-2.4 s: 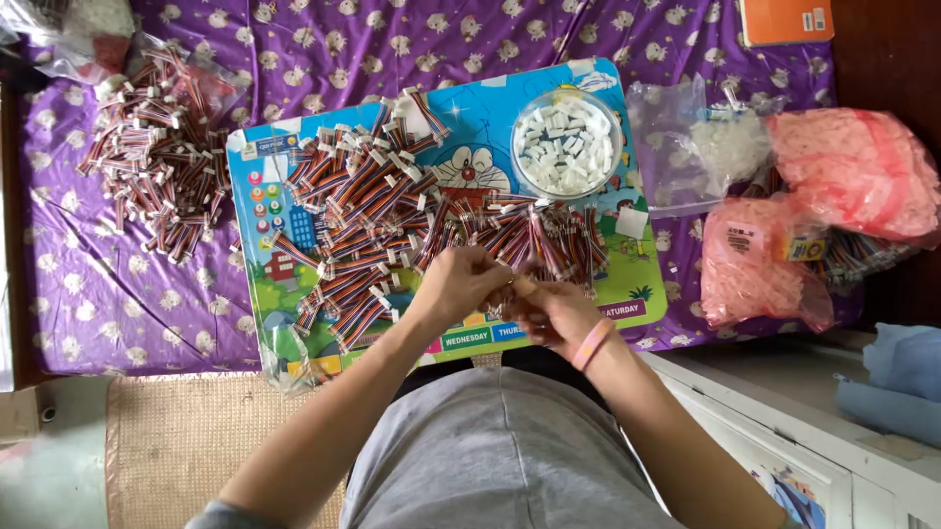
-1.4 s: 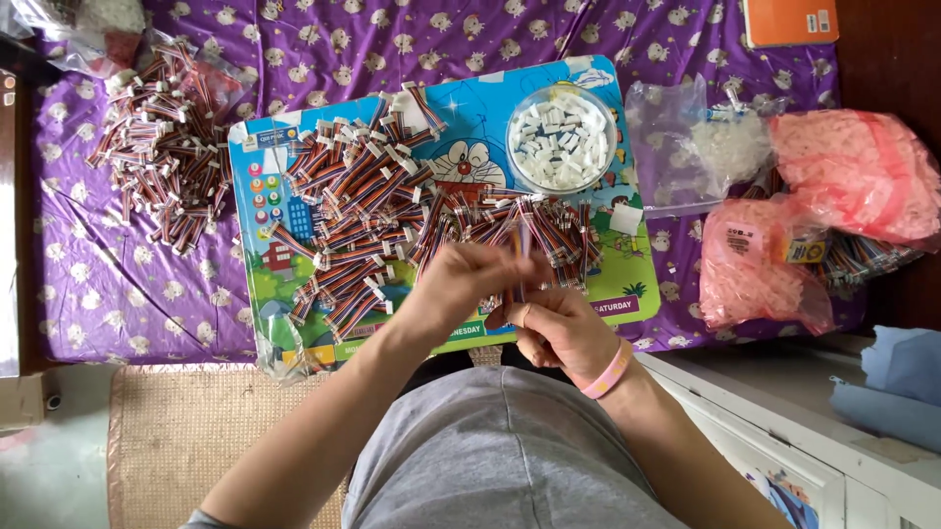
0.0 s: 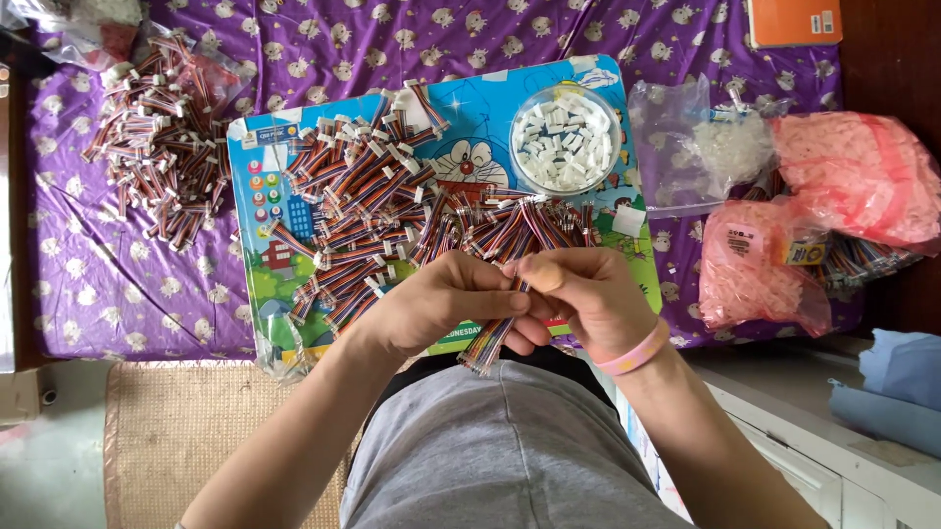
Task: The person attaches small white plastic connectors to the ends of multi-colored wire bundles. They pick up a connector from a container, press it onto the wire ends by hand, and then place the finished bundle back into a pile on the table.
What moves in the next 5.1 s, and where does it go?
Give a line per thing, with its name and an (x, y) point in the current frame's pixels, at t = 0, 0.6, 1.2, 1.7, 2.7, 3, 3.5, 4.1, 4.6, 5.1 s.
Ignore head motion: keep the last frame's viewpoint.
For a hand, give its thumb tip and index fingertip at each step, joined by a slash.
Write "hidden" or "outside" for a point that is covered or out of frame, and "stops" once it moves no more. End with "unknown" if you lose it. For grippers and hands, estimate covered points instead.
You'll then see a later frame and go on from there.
multi-colored wire bundle: (494, 329) (499, 282) (511, 314) (512, 313) (506, 303) (504, 299) (507, 281) (500, 288) (488, 281) (485, 268)
small white plastic connector: hidden (518, 270) (526, 310) (527, 309) (522, 302) (519, 298) (519, 279) (516, 288) (515, 286) (516, 272)
left hand: (534, 304)/(535, 322) (510, 282)/(521, 290) (518, 331)/(534, 332) (508, 327)/(514, 335) (504, 312)/(508, 318) (512, 306)/(512, 320) (511, 287)/(522, 310) (496, 288)/(502, 296) (500, 291)/(490, 294) (506, 278)/(501, 257)
right hand: (518, 265)/(513, 271) (535, 283)/(515, 233) (530, 308)/(514, 296) (542, 311)/(524, 298) (529, 305)/(522, 293) (518, 299)/(516, 289) (523, 282)/(521, 272) (513, 291)/(514, 282) (521, 292)/(515, 282) (523, 274)/(512, 266)

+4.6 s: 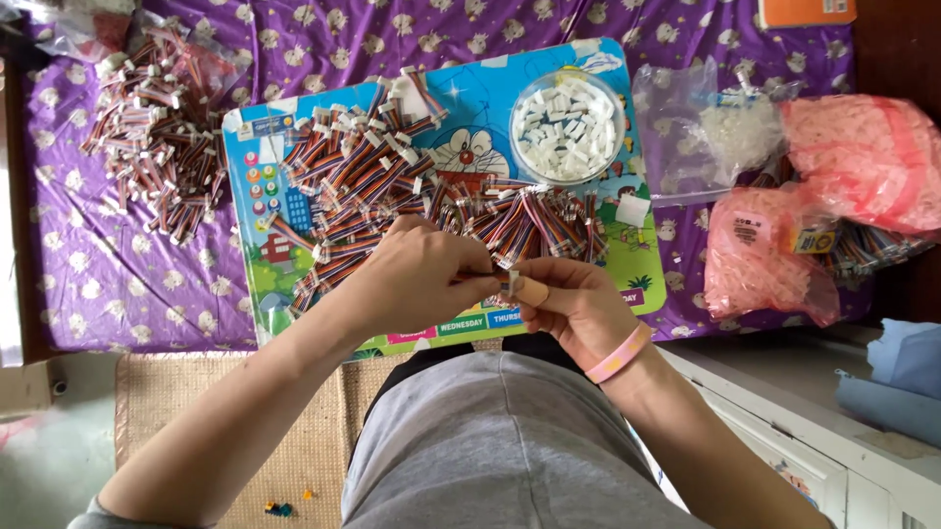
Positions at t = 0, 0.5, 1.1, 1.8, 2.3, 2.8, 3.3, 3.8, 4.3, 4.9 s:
multi-colored wire bundle: (485, 275) (482, 261) (501, 257) (495, 260) hidden hidden hidden hidden hidden hidden
multi-colored wire bundle: hidden hidden hidden hidden hidden hidden hidden (473, 207) (470, 166) (455, 220)
small white plastic connector: (513, 279) (515, 264) (516, 257) (507, 263) hidden hidden hidden hidden hidden hidden
handful of white plastic connectors: hidden hidden hidden hidden hidden hidden (565, 124) (581, 108) hidden hidden
left hand: (497, 285)/(488, 287) (503, 273)/(497, 251) (494, 257)/(494, 257) (491, 263)/(482, 269) (369, 246)/(362, 247) (515, 246)/(511, 247) (558, 241)/(557, 235) (483, 231)/(478, 201) (477, 194)/(479, 190) (476, 189)/(480, 224)
right hand: (519, 286)/(513, 275) (522, 267)/(510, 258) (524, 258)/(518, 249) (509, 265)/(506, 253) (557, 147)/(561, 138) (542, 153)/(551, 133) (537, 137)/(551, 147) (584, 77)/(575, 95) (515, 167)/(504, 205) (529, 228)/(507, 226)

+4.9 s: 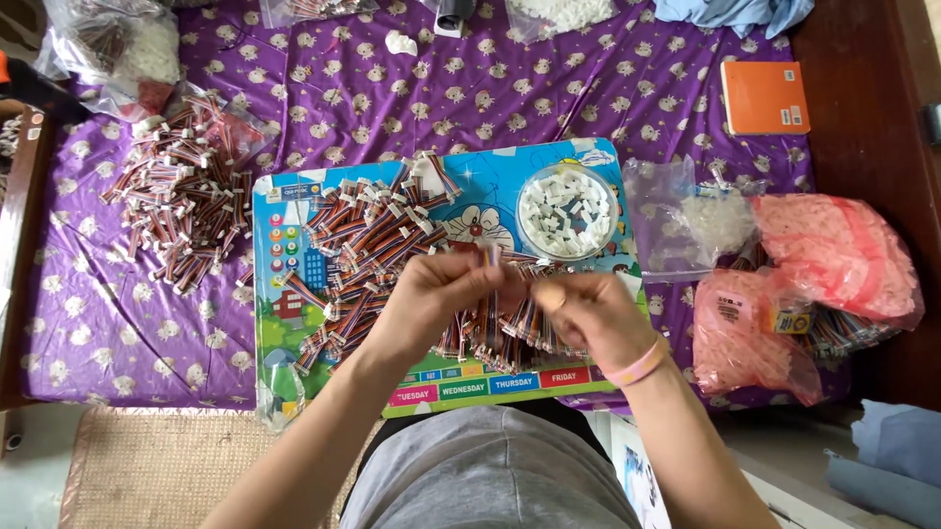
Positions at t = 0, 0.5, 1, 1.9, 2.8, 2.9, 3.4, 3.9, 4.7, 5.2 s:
multi-colored wire bundle: (493, 287) (524, 302) (517, 317) (509, 321) (483, 329) (484, 330) (510, 317) (507, 322) hidden hidden
left hand: (512, 262)/(514, 292) (517, 292)/(524, 305) (527, 328)/(535, 333) (514, 327)/(517, 339) (514, 333)/(513, 340) (515, 335)/(514, 340) (516, 317)/(515, 332) (505, 316)/(511, 330) (511, 317)/(494, 313) (502, 315)/(487, 318)
right hand: (546, 296)/(526, 293) (528, 267)/(518, 273) (527, 282)/(517, 279) (539, 323)/(522, 302) (536, 325)/(525, 306) (539, 327)/(526, 307) (523, 315)/(521, 306) (514, 320)/(519, 313) (560, 289)/(561, 316) (502, 328)/(492, 336)

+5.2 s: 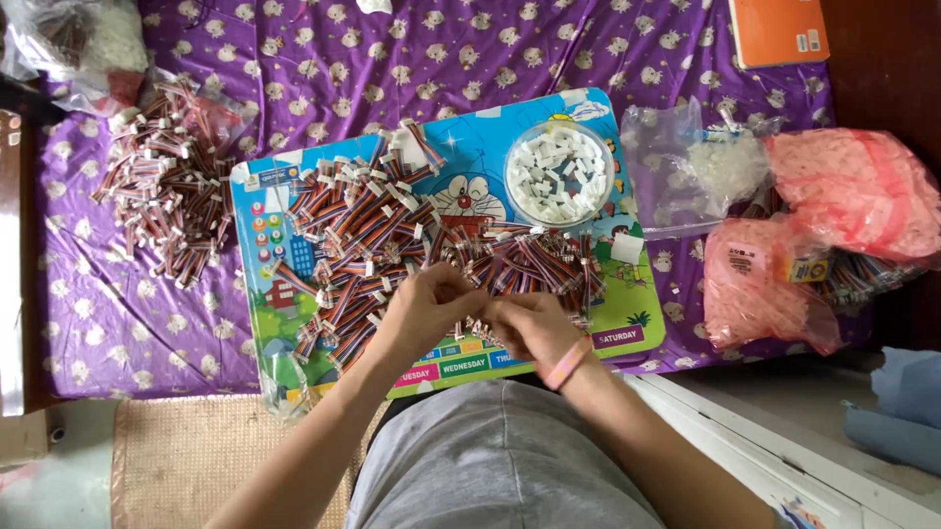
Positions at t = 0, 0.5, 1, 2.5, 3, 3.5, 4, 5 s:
multi-colored wire bundle: (478, 309) (477, 296) (508, 295) (489, 315) stops
handful of white plastic connectors: hidden (524, 320) hidden (556, 298) (562, 296) (558, 296) (555, 299) (546, 303)
left hand: (487, 297)/(472, 300) (490, 246)/(489, 275) (503, 290)/(509, 299) (487, 324)/(495, 333) (487, 330)/(490, 337) (487, 324)/(490, 330) (485, 319)/(490, 325) (487, 310)/(492, 326)
right hand: (492, 307)/(483, 317) (478, 325)/(484, 335) (509, 261)/(497, 269) (510, 310)/(500, 301) (512, 312)/(504, 301) (507, 314)/(499, 297) (505, 316)/(501, 301) (495, 308)/(498, 301)

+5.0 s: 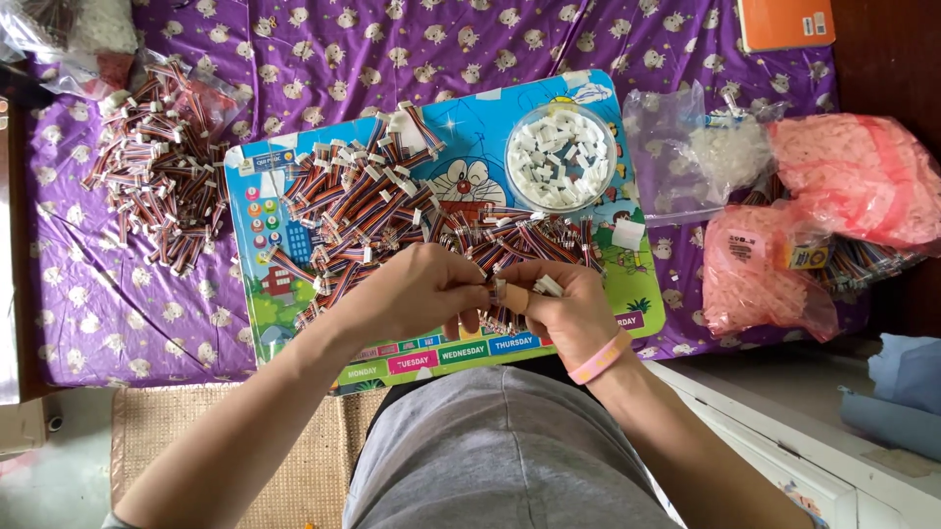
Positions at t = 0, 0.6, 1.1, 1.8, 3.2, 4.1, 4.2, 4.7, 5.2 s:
multi-colored wire bundle: (487, 292) (480, 299) (463, 295) hidden hidden hidden hidden hidden hidden
multi-colored wire bundle: hidden hidden hidden (550, 256) (509, 286) (499, 294) (502, 294) (492, 298) (490, 293)
small white plastic connector: (500, 291) (491, 299) (478, 292) hidden hidden hidden hidden hidden hidden
left hand: (487, 294)/(493, 310) (476, 300)/(485, 310) (465, 295)/(469, 315) (471, 288)/(472, 269) (529, 284)/(533, 301) (503, 294)/(510, 310) (507, 298)/(513, 311) (495, 306)/(499, 317) (492, 305)/(492, 311)
right hand: (495, 292)/(499, 284) (486, 299)/(489, 292) (488, 289)/(488, 285) (564, 268)/(563, 273) (521, 247)/(513, 260) (521, 285)/(500, 267) (516, 293)/(497, 271) (527, 302)/(510, 281) (519, 293)/(506, 277)

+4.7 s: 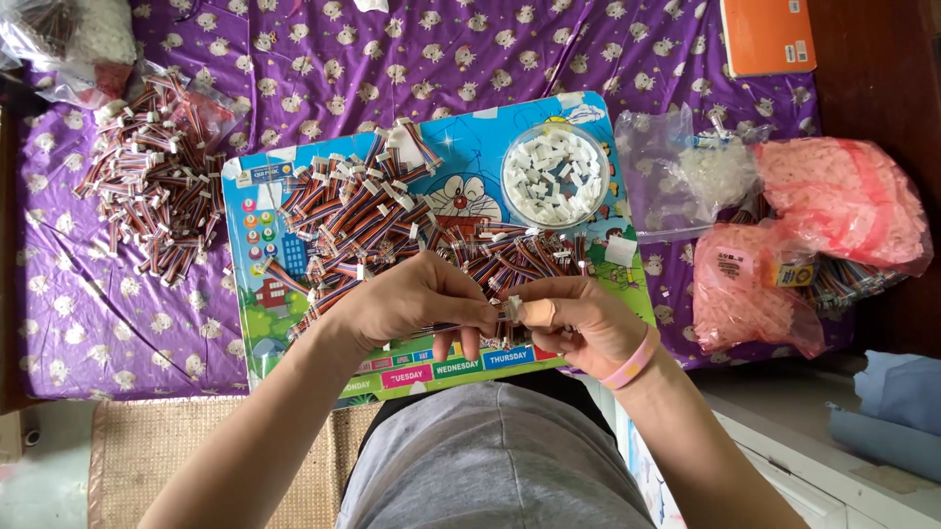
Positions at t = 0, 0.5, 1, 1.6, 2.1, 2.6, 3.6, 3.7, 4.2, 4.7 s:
multi-colored wire bundle: (491, 313) (490, 308) (486, 313) (483, 308) (358, 336) hidden hidden hidden hidden hidden
multi-colored wire bundle: hidden hidden hidden hidden hidden (558, 268) (500, 272) (496, 275) (479, 337) (483, 305)
left hand: (495, 321)/(499, 332) (492, 321)/(492, 327) (492, 313)/(495, 325) (481, 304)/(488, 312) (382, 301)/(375, 296) (481, 308)/(482, 301) (498, 238)/(515, 251) (496, 236)/(513, 254) (524, 307)/(524, 329) (495, 291)/(511, 300)
right hand: (526, 318)/(508, 296) (518, 309)/(505, 292) (497, 311)/(496, 302) (494, 309)/(494, 298) (574, 280)/(576, 285) (558, 295)/(570, 298) (504, 312)/(519, 349) (510, 321)/(514, 353) (519, 280)/(509, 278) (550, 263)/(526, 245)

